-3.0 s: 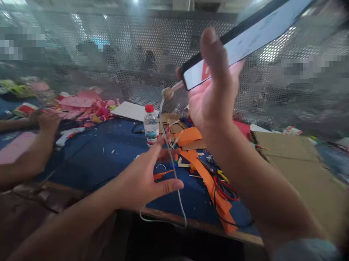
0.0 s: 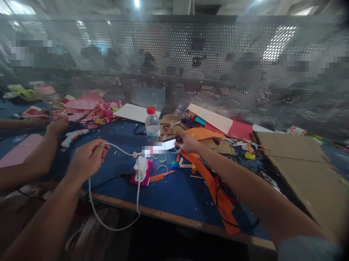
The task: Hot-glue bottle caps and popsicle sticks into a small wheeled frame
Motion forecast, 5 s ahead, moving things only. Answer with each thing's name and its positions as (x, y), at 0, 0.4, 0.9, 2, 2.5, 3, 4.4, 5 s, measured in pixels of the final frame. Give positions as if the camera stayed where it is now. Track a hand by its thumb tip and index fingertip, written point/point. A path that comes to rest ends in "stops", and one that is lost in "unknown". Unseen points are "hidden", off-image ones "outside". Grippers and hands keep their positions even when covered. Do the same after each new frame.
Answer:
white charging cable: (91, 197) (90, 199) (90, 199) (91, 197) (128, 170) stops
long orange paper strip: (215, 187) (215, 187) (215, 187) (215, 187) (215, 187) (215, 187) (215, 187) (227, 191)
left hand: (104, 145)/(108, 148) (101, 146)/(106, 148) (100, 146)/(105, 148) (106, 151)/(111, 151) (110, 157)/(118, 151) (180, 235)/(188, 239) outside (232, 191)/(227, 189)
right hand: (172, 142)/(173, 139) (170, 144)/(169, 141) (174, 144)/(173, 142) (175, 142)/(171, 138) (178, 144)/(168, 133) (179, 145)/(170, 133) (239, 179)/(229, 175) (264, 150)/(256, 149)

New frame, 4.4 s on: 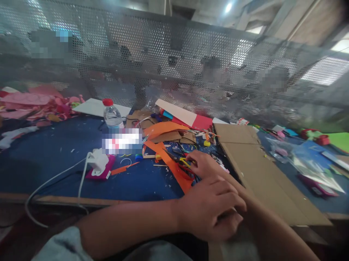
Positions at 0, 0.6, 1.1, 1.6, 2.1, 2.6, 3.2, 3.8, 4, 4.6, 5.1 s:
long orange paper strip: (172, 165) (180, 175) (179, 175) (178, 175) (177, 173) (177, 171) (180, 176) stops
red and yellow scissors: (185, 164) (185, 164) (185, 164) (183, 164) (184, 165) (211, 156) (206, 156) (200, 156) stops
popsicle stick frame with bottle cap wheels: (148, 156) (148, 156) (148, 156) (148, 156) (148, 156) (148, 156) (148, 156) (163, 143) (174, 145) (169, 152) (154, 151)
left hand: (240, 218)/(245, 216) (183, 174)/(181, 173) (176, 180)/(179, 172) (174, 174)/(176, 170) (168, 161)/(172, 163) (168, 163)/(174, 166) (169, 188)/(168, 190) (170, 190)/(167, 190) (162, 161)/(161, 154) (162, 150)/(163, 151) (148, 146)/(151, 146)
right hand: (193, 164)/(186, 162) (213, 138)/(208, 139) (193, 134)/(191, 128) (181, 178)/(183, 167) (191, 171)/(187, 163) (210, 160)/(208, 153) (188, 154)/(185, 149) (170, 146)/(166, 142) (183, 148)/(180, 143) (182, 167)/(178, 154) (171, 168)/(171, 153)

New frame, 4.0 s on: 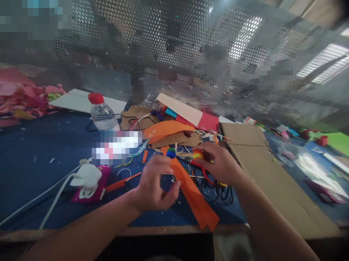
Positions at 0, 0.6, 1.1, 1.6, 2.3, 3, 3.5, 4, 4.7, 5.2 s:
long orange paper strip: (190, 188) (190, 188) (193, 191) (207, 166) (224, 137) (205, 144) stops
popsicle stick frame with bottle cap wheels: (185, 154) (180, 164) (160, 160) (171, 183) (166, 153) (157, 147) (134, 132) (163, 156) (175, 169) (175, 169)
short wooden stick: hidden hidden hidden hidden (181, 170) (178, 170) (178, 170) (185, 161) (181, 160) (181, 161)
left hand: (175, 180)/(174, 172) (172, 163)/(172, 163) (152, 155)/(155, 155) (168, 171)/(168, 175) (161, 150)/(158, 156) (156, 144)/(159, 144) (132, 134)/(138, 131) (167, 153)/(169, 156) (178, 169)/(180, 167) (177, 169)/(178, 160)
right hand: (196, 158)/(191, 151) (195, 181)/(190, 165) (179, 179)/(178, 159) (198, 157)/(202, 144) (213, 147)/(220, 132) (180, 171)/(181, 173) (181, 172)/(182, 175) (186, 164)/(186, 167) (180, 167)/(177, 163) (182, 167)/(179, 163)

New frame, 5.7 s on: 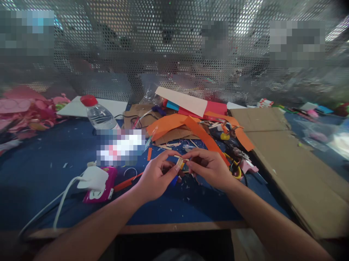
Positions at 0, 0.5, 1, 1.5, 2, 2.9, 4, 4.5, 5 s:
long orange paper strip: (208, 136) (208, 136) (208, 136) (208, 136) (217, 123) (223, 127) stops
red utility knife: (203, 154) (203, 154) (203, 154) (202, 154) (214, 139) (203, 135) (209, 131) stops
popsicle stick frame with bottle cap wheels: (179, 166) (177, 161) (175, 160) (159, 143) (154, 139) (159, 143) (166, 152) (171, 157) (171, 162)
short wooden stick: (181, 157) (184, 153) (182, 164) hidden hidden (171, 145) (174, 157) (174, 164) (170, 165)
left hand: (181, 166)/(182, 158) (178, 162)/(179, 155) (181, 167)/(174, 170) (162, 148)/(162, 148) (157, 145)/(157, 145) (164, 147)/(160, 151) (170, 159)/(170, 159) (173, 165)/(173, 167) (173, 167)/(168, 172)
right hand: (185, 162)/(182, 160) (191, 158)/(188, 155) (189, 167)/(187, 168) (208, 161)/(204, 150) (216, 147)/(216, 144) (207, 139)/(205, 132) (210, 141)/(211, 142) (189, 144)/(190, 147) (172, 159)/(178, 162)

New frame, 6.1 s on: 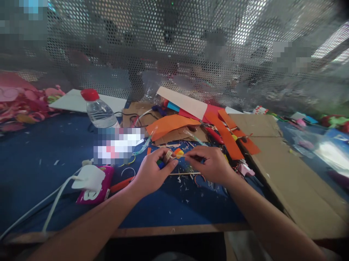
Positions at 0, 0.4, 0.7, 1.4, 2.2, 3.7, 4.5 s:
popsicle stick frame with bottle cap wheels: (171, 157) (178, 160) (180, 164) (180, 164) (159, 143) (156, 144) (157, 146)
short wooden stick: (183, 155) (183, 153) (182, 155) (184, 157) hidden (164, 187) (191, 205)
long wooden skewer: (185, 173) (185, 173) (185, 173) (185, 173) (178, 169) (192, 163) (192, 163)
left hand: (176, 159)/(174, 160) (176, 163)/(187, 165) (180, 164)/(189, 171) (182, 165)/(189, 170) (162, 142)/(165, 149) (155, 141)/(158, 151) (155, 142)/(161, 151)
right hand: (185, 157)/(184, 160) (186, 156)/(183, 160) (186, 158)/(183, 162) (187, 160)/(184, 163) (186, 173)/(186, 177) (167, 185)/(173, 194) (192, 201)/(197, 212)

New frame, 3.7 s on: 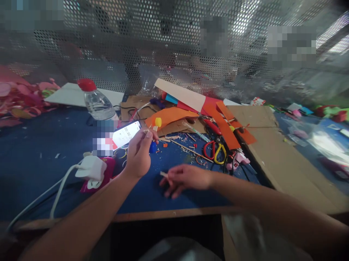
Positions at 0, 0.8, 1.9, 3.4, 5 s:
popsicle stick frame with bottle cap wheels: (155, 133) (156, 135) (184, 159) (183, 155) (184, 156)
short wooden stick: (164, 175) (189, 190) (187, 150) (194, 151) hidden
left hand: (154, 130)/(157, 141) (154, 131)/(160, 140) (185, 169)/(183, 168) (184, 163)/(183, 163) (182, 161)/(183, 154)
right hand: (166, 172)/(173, 181) (190, 186)/(195, 196) (193, 153)/(189, 153) (193, 164)/(197, 162) unknown

